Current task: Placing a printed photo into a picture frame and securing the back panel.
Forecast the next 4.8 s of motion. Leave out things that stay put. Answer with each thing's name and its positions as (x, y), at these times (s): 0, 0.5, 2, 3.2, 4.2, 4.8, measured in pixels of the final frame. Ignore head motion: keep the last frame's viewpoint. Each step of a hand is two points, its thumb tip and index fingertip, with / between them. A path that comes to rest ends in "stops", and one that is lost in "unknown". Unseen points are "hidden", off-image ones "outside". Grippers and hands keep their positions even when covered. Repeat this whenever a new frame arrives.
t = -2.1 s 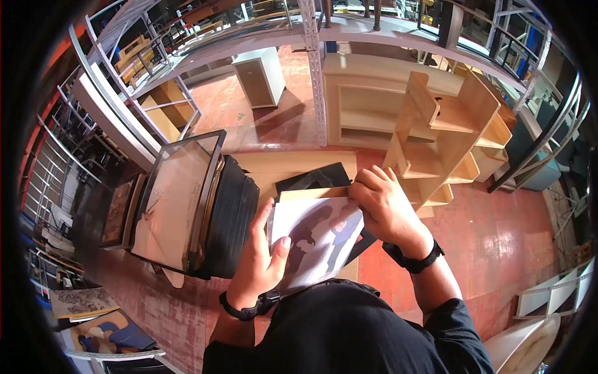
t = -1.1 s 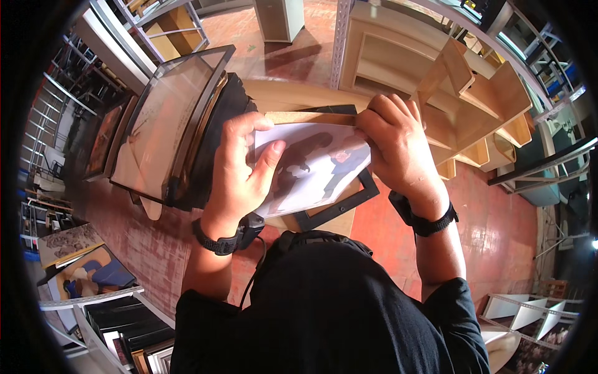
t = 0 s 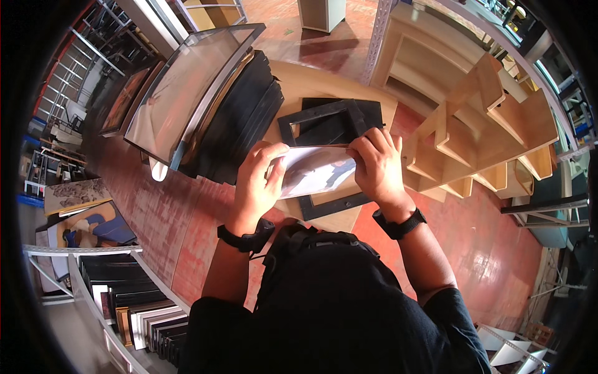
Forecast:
printed photo of a couple: (316, 171) (305, 161) (303, 151) (301, 116) (314, 103) hidden
left hand: (283, 160)/(285, 148) (286, 146)/(288, 135) (292, 139)/(288, 119) (271, 124)/(266, 114) (279, 117)/(272, 106) (277, 121)/(273, 109)
right hand: (354, 153)/(353, 153) (341, 140)/(341, 140) (339, 136)/(334, 131) (349, 131)/(353, 99) (362, 119)/(354, 108) (377, 106)/(375, 95)

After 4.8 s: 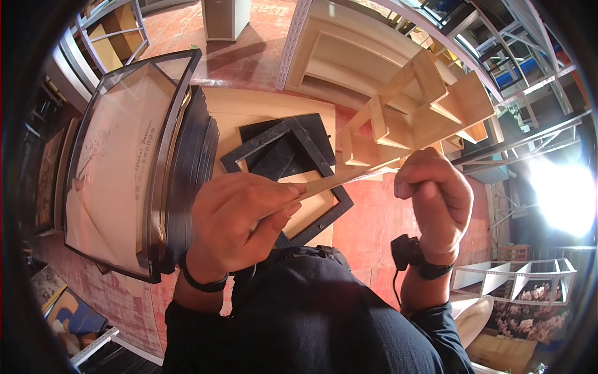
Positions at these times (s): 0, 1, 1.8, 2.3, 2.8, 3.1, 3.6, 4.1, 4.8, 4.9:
printed photo of a couple: hidden (338, 206) (341, 209) (345, 212) (334, 219) (329, 223) (320, 222) (318, 218) (295, 210) (291, 210)
brown backing board: (327, 181) (332, 205) (339, 206) (337, 210) (323, 207) (310, 199) (301, 187) (301, 184) hidden hidden
small black metal clip: hidden hidden (359, 201) (361, 205) (365, 202) (368, 200) (357, 194) (347, 189) (322, 157) (317, 152)
left hand: (291, 202)/(292, 195) (303, 218)/(307, 209) (314, 222)/(324, 211) (317, 220)/(320, 213) (318, 218)/(319, 212) (315, 208)/(308, 201) (314, 205)/(294, 195) (313, 203)/(294, 190) (294, 163)/(276, 156) (291, 160)/(272, 153)
right hand: (424, 186)/(413, 168) (377, 194)/(372, 195) (366, 204)/(376, 195) (365, 203)/(371, 195) (363, 204)/(376, 188) (363, 201)/(370, 185) (361, 191)/(362, 183) (360, 185)/(358, 182) (334, 157)/(332, 155) (327, 151)/(326, 150)

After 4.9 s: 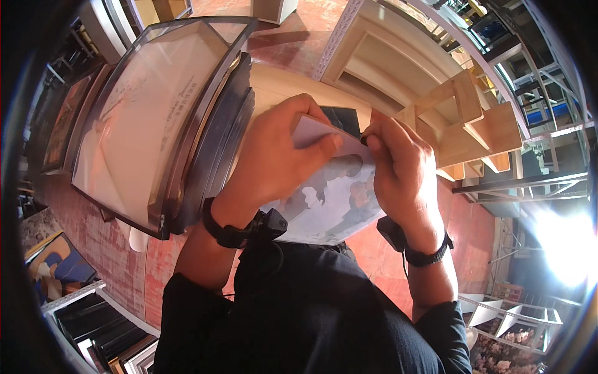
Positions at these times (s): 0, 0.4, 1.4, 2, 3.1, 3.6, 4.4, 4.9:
printed photo of a couple: (327, 192) (322, 190) (323, 199) (328, 200) (323, 200) (340, 203) (348, 199) (351, 201)
small black metal clip: (364, 140) (357, 137) (359, 149) (350, 142) (345, 149) (362, 148) (366, 147) (370, 149)
left hand: (338, 142)/(320, 131) (328, 136)/(317, 122) (326, 152)/(323, 138) (330, 148)/(333, 131) (328, 151)/(318, 142) (343, 149)/(343, 146) (346, 150)/(345, 145) (348, 150)/(354, 144)
right hand: (374, 141)/(374, 140) (366, 139)/(365, 137) (364, 154)/(365, 149) (357, 147)/(357, 143) (353, 152)/(355, 149) (372, 143)/(374, 140) (372, 145)/(375, 144) (378, 151)/(375, 145)

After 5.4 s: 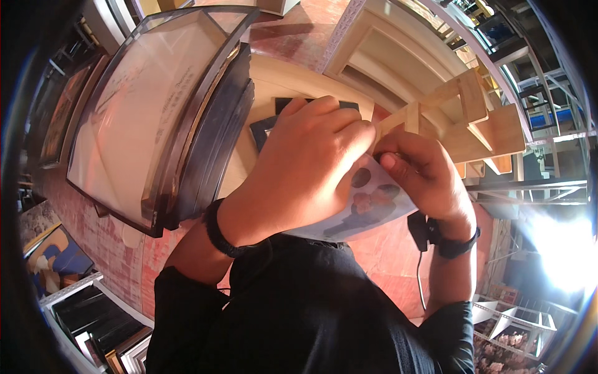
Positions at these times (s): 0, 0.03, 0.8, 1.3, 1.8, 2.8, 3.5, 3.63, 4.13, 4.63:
printed photo of a couple: (356, 204) (359, 205) (399, 255) (393, 275) (393, 277) (391, 246) (384, 237) (382, 237) (376, 232) (379, 230)
small black metal clip: (382, 180) (382, 182) (392, 233) hidden hidden hidden hidden hidden hidden hidden
left hand: (356, 158)/(357, 151) (358, 159)/(358, 152) (371, 227)/(363, 232) (362, 252)/(364, 247) (364, 252)/(363, 253) (368, 216)/(372, 212) (369, 200)/(379, 197) stops
right hand: (382, 163)/(378, 156) (382, 166)/(377, 159) (391, 243)/(397, 225) (390, 254)/(394, 247) (392, 259)/(393, 250) (399, 217)/(395, 211) (404, 216)/(400, 203) (401, 215)/(399, 202) (397, 214)/(396, 204) (398, 219)/(399, 211)

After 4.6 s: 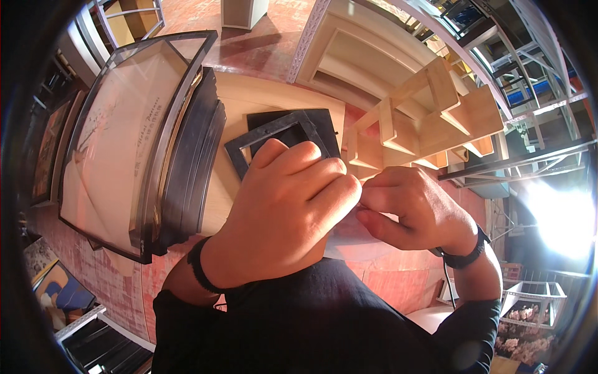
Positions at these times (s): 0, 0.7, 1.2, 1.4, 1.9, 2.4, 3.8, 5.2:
printed photo of a couple: (348, 233) (334, 199) (333, 205) (328, 202) (327, 174) (329, 165) (396, 183) hidden
brown backing board: hidden hidden hidden hidden hidden hidden (358, 224) (283, 169)
small black metal clip: hidden (353, 173) (347, 184) (340, 179) (325, 140) (324, 106) (428, 137) (259, 115)
left hand: (332, 206)/(335, 203) (322, 170)/(317, 166) (323, 180)/(325, 180) (317, 179)/(321, 178) (290, 135)/(292, 133) (299, 111)/(290, 86) (258, 192)/(247, 198) (247, 171)/(255, 168)
right hand: (367, 219)/(367, 212) (361, 194)/(359, 175) (364, 194)/(359, 185) (358, 194)/(351, 182) (389, 192)/(385, 151) (359, 199)/(357, 185) (413, 201)/(416, 194) (338, 197)/(346, 177)

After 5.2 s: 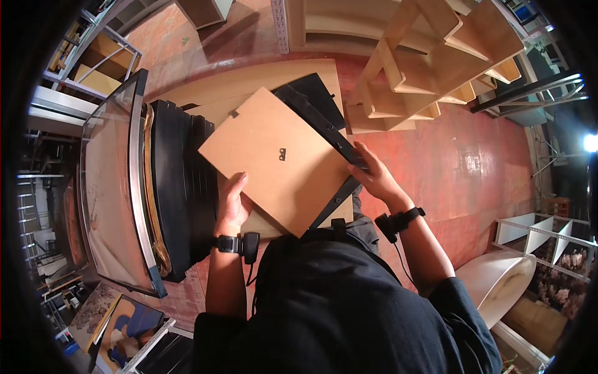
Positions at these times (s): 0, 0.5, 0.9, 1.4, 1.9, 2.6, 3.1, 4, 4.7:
brown backing board: (278, 159) (298, 172) (296, 165) stops
black picture frame: (301, 154) (288, 153) (289, 159) stops
small black metal clip: (234, 114) (265, 132) (260, 125) stops
left hand: (241, 174)/(250, 168) (268, 177)/(272, 171) (268, 173)/(270, 165) (270, 169)/(270, 163) (270, 173)/(265, 176) (272, 176)/(259, 186) (271, 176)/(258, 184) (299, 163)/(291, 159) (293, 173)/(292, 162)
right hand: (349, 170)/(354, 145) (348, 174)/(343, 160) (350, 167)/(343, 153) stops

